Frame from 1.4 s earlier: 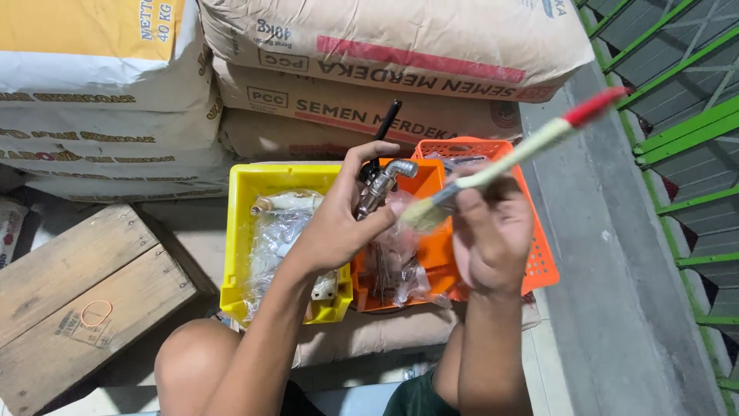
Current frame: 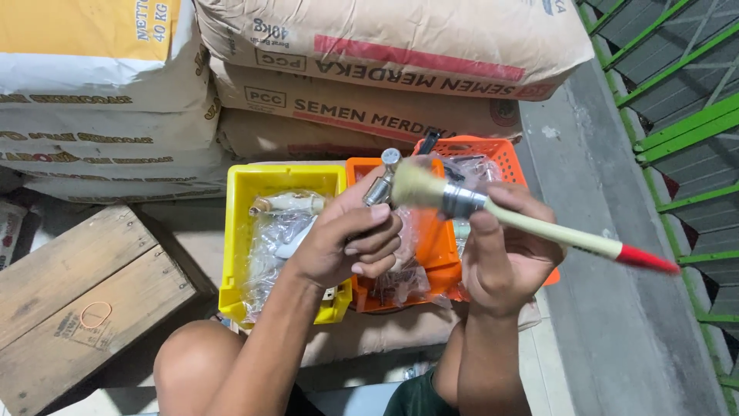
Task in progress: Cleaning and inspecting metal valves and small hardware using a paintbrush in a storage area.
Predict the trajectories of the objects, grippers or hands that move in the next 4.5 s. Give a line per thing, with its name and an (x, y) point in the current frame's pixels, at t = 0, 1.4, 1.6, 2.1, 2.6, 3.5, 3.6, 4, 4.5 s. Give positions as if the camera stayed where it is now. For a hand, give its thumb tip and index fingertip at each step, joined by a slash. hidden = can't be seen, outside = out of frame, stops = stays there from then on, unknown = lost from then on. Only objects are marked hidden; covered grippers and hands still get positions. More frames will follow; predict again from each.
metal tap valve with black lever: (382, 188) (405, 204) (427, 211) (402, 181) (390, 199) (400, 212) (400, 212) (401, 219) (396, 218)
cream paintbrush with red tip: (525, 222) (488, 178) (513, 181) (542, 188) (545, 225) (533, 184) (525, 193) (515, 198) (510, 199)
left hand: (386, 214)/(423, 162) (391, 207)/(431, 162) (430, 227)/(435, 192) (391, 179)/(400, 206) (383, 180)/(382, 234) (393, 188)/(392, 244) (396, 186)/(397, 243) (397, 192)/(402, 249) (387, 182)/(401, 242)
right hand: (481, 215)/(493, 196) (440, 187)/(435, 183) (472, 180)/(467, 181) (532, 194)/(483, 178) (501, 224)/(513, 184) (557, 181)/(522, 160) (540, 184)/(508, 171) (531, 190)/(498, 176) (527, 192)/(497, 177)

